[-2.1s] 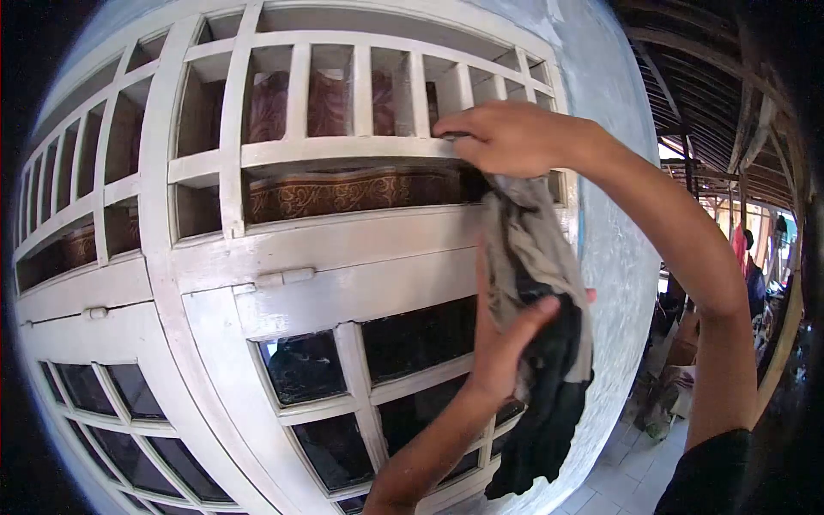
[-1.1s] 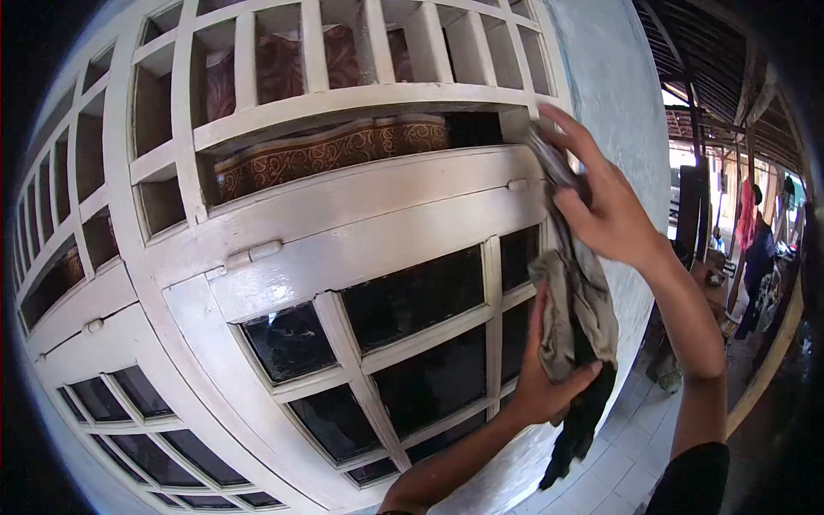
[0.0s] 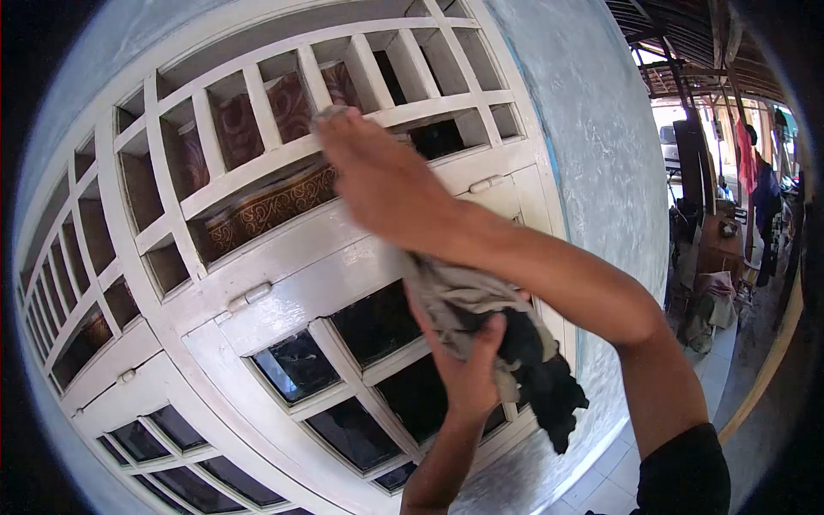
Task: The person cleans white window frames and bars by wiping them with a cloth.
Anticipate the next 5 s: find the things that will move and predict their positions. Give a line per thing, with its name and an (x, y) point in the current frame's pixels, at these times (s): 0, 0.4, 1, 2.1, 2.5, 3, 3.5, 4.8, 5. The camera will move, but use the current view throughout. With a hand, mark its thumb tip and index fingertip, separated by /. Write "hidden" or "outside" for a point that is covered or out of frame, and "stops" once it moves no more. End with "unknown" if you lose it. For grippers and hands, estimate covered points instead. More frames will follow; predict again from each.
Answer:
grey and black cloth: (496, 328) (505, 333) (466, 362) (492, 286) (402, 387) (353, 411) (408, 472) (466, 493) (475, 487)
left hand: (496, 316)/(434, 277) (495, 322)/(444, 281) (439, 347)/(400, 314) (496, 285)/(429, 247) (370, 391)/(344, 359) (419, 481)/(332, 433) outside/(345, 508) outside/(450, 499) outside/(458, 495)
right hand: (357, 169)/(339, 118) (386, 165)/(347, 96) (315, 187)/(274, 118) (414, 122)/(448, 54) (234, 234)/(201, 160) (295, 289)/(301, 185) (458, 443)/(446, 389) (511, 483)/(506, 470) (524, 461)/(525, 451)

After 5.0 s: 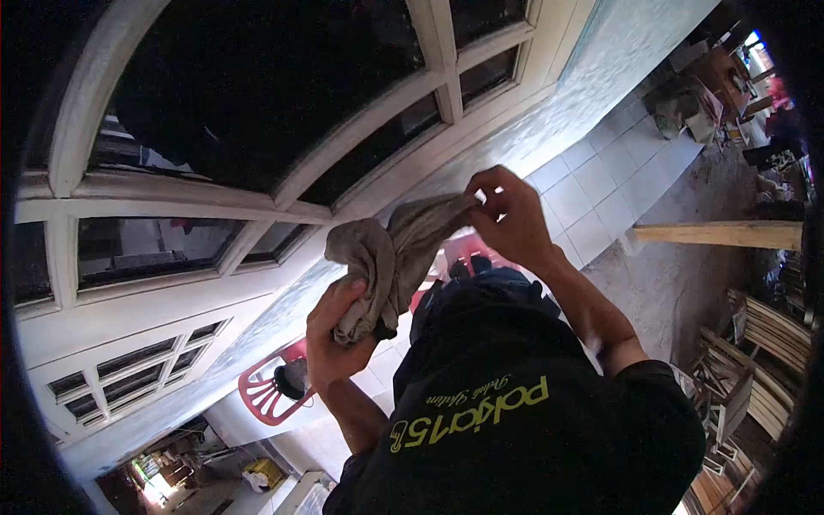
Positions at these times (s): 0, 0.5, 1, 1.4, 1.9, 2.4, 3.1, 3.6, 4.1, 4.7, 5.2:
grey and black cloth: (389, 260) (464, 207) (517, 165) (527, 151) (558, 104) hidden hidden hidden hidden hidden hidden
left hand: (377, 327)/(361, 283) (423, 314)/(426, 259) (447, 288)/(442, 244) (462, 280)/(425, 216) (487, 207)/(517, 191) unknown
right hand: (470, 211)/(473, 193) (504, 184)/(492, 170) (502, 207)/(520, 152) (530, 211)/(515, 153) (615, 139)/(627, 59) unknown

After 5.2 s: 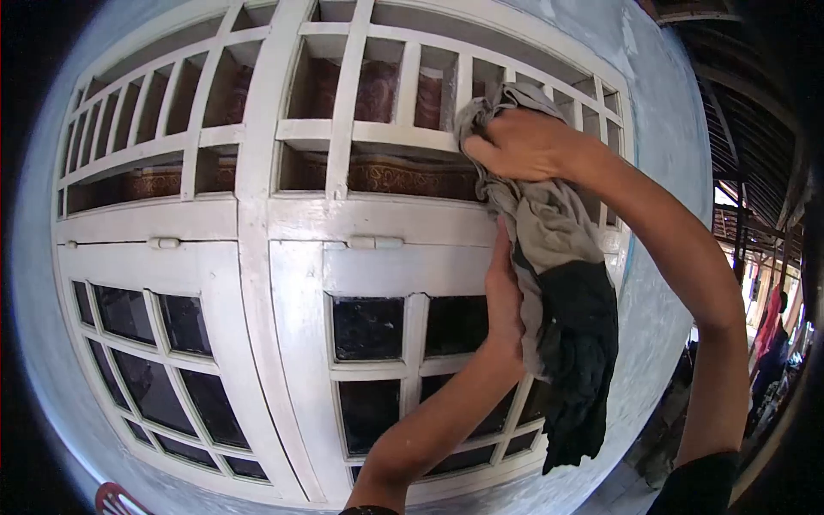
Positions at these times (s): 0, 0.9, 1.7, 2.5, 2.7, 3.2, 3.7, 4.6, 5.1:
grey and black cloth: (556, 251) (549, 258) (551, 249) (568, 216) (571, 213) (568, 218) (567, 219) (563, 263) (534, 273)
left hand: (510, 227)/(556, 211) (508, 225)/(553, 219) (514, 220)/(557, 215) (531, 167)/(563, 180) (533, 164)/(564, 173) (533, 174)/(565, 182) (534, 173)/(568, 177) (522, 240)/(548, 241) (497, 225)/(534, 228)
right hand: (473, 141)/(514, 157) (470, 151)/(497, 153) (475, 141)/(486, 140) (482, 105)/(510, 102) (478, 108)/(512, 109) (483, 106)/(505, 100) (482, 107)/(504, 111) (497, 172)/(522, 137) (454, 163)/(503, 161)

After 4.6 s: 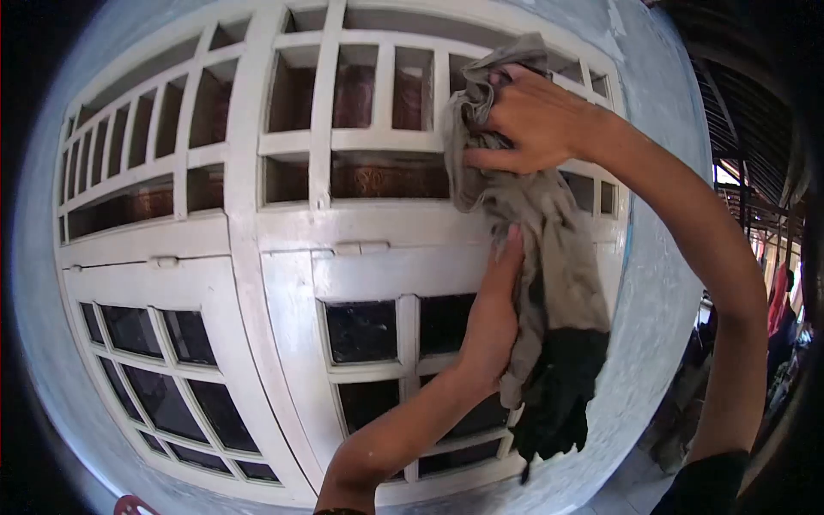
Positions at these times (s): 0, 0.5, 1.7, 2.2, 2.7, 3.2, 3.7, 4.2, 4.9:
grey and black cloth: (551, 257) (521, 269) (523, 303) (451, 324) (385, 367) (422, 468) (435, 511) outside outside
left hand: (505, 238)/(535, 235) (478, 224)/(518, 224) (481, 289)/(488, 291) (389, 325)/(406, 306) (348, 396)/(346, 359) (356, 491)/(340, 475) (430, 506)/(414, 493) (452, 509)/(436, 498) outside/(450, 509)
right hand: (477, 169)/(503, 131) (434, 162)/(486, 156) (477, 184)/(489, 197) (380, 204)/(395, 214) (309, 253)/(324, 255) (471, 476)/(453, 461) (453, 511)/(438, 513) outside outside

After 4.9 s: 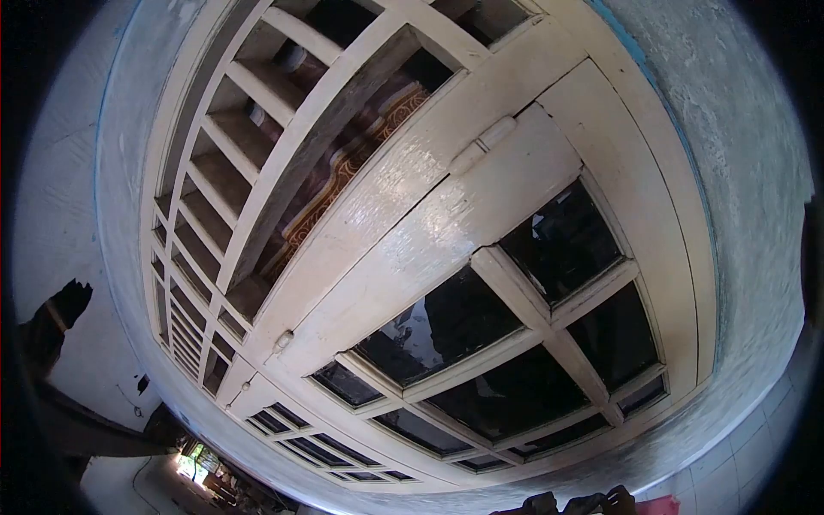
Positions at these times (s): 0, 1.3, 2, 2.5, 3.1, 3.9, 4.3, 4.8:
grey and black cloth: (547, 505) (575, 493) (596, 487) (600, 481) (618, 466) (401, 396) (315, 335) (315, 306)
left hand: outside/(536, 501) outside outside/(537, 510) (545, 513)/(542, 506) outside/(558, 508) (445, 479)/(458, 428) (264, 360)/(301, 305) (231, 337)/(261, 289)
right hand: (603, 498)/(607, 494) (649, 469)/(659, 454) (665, 485)/(659, 457) (675, 452)/(665, 433) (683, 431)/(696, 402) (270, 107)/(279, 135) (159, 165)/(194, 148) (162, 144)/(206, 120)

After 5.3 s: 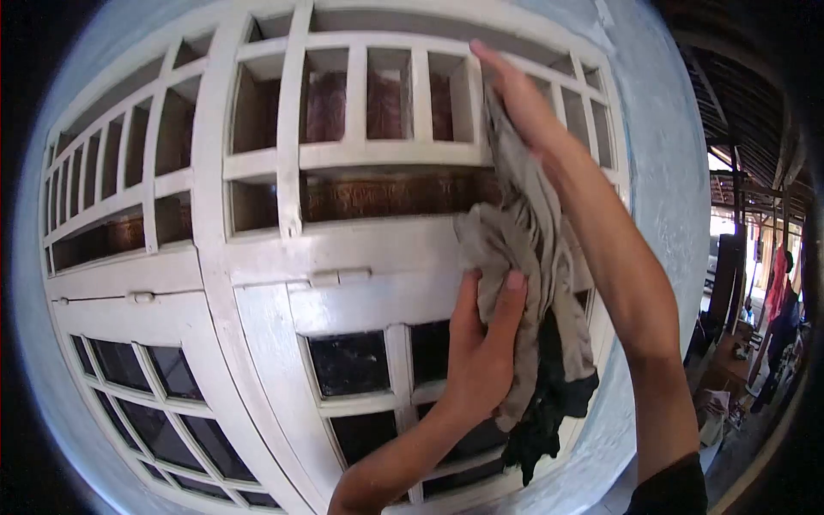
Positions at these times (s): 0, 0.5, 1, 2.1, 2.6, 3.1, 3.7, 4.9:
grey and black cloth: (530, 283) (519, 297) (538, 299) (538, 315) (546, 303) (533, 323) (531, 333) (572, 365)
left hand: (513, 275)/(511, 256) (497, 267)/(501, 254) (515, 269)/(516, 255) (519, 303)/(516, 288) (530, 277)/(528, 260) (517, 315)/(515, 298) (519, 331)/(520, 312) (556, 354)/(542, 338)
right hand: (476, 46)/(458, 65) (461, 79)/(490, 76) (459, 77)/(490, 72) (465, 124)/(494, 122) (489, 90)/(481, 92) (512, 155)/(503, 120) (517, 200)/(498, 170) (572, 197)/(573, 173)

